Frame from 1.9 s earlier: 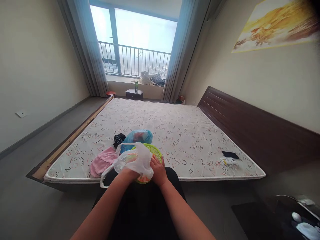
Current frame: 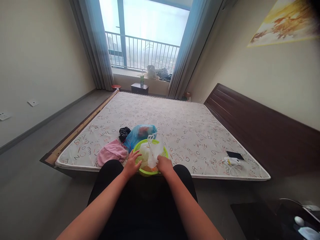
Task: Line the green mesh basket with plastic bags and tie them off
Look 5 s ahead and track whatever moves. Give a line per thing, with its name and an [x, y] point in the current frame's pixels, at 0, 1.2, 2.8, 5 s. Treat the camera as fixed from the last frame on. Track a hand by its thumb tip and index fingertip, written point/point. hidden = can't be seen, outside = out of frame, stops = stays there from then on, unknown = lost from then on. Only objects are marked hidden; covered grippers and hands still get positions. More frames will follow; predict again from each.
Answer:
white plastic bag with orange print: [151, 155] [149, 153] [149, 155] [145, 159]
left hand: [140, 161]/[142, 155] [134, 145]/[133, 142] [134, 151]/[134, 147] [129, 163]/[127, 158]
right hand: [157, 163]/[157, 162] [163, 156]/[165, 150] unknown

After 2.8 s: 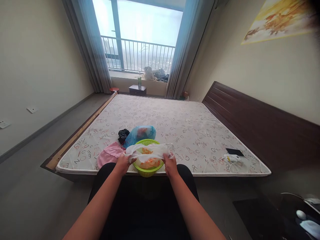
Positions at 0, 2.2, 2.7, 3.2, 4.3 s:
left hand: [133, 153]/[133, 149] [129, 165]/[127, 160] [133, 168]/[133, 166] [126, 157]/[123, 149] [136, 155]/[133, 143]

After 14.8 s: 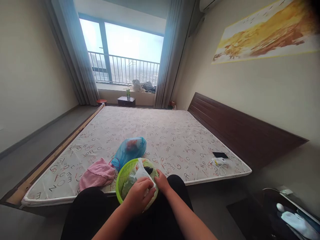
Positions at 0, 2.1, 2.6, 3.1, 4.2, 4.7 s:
green mesh basket: [136, 183] hidden [139, 169] stops
white plastic bag with orange print: [141, 180] [145, 175] [147, 173] [149, 169] [140, 168] [141, 169]
left hand: [154, 186]/[152, 190] [141, 182]/[140, 169] [141, 182]/[140, 170] [143, 180]/[143, 167] [137, 168]/[138, 170] [145, 174]/[146, 167]

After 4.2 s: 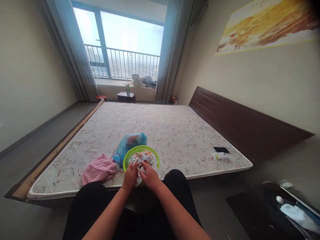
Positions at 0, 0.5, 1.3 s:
left hand: [137, 164]/[139, 166] [145, 170]/[147, 163] [144, 171]/[146, 164]
right hand: [140, 173]/[139, 162] [147, 168]/[147, 158] [151, 157]/[150, 158]

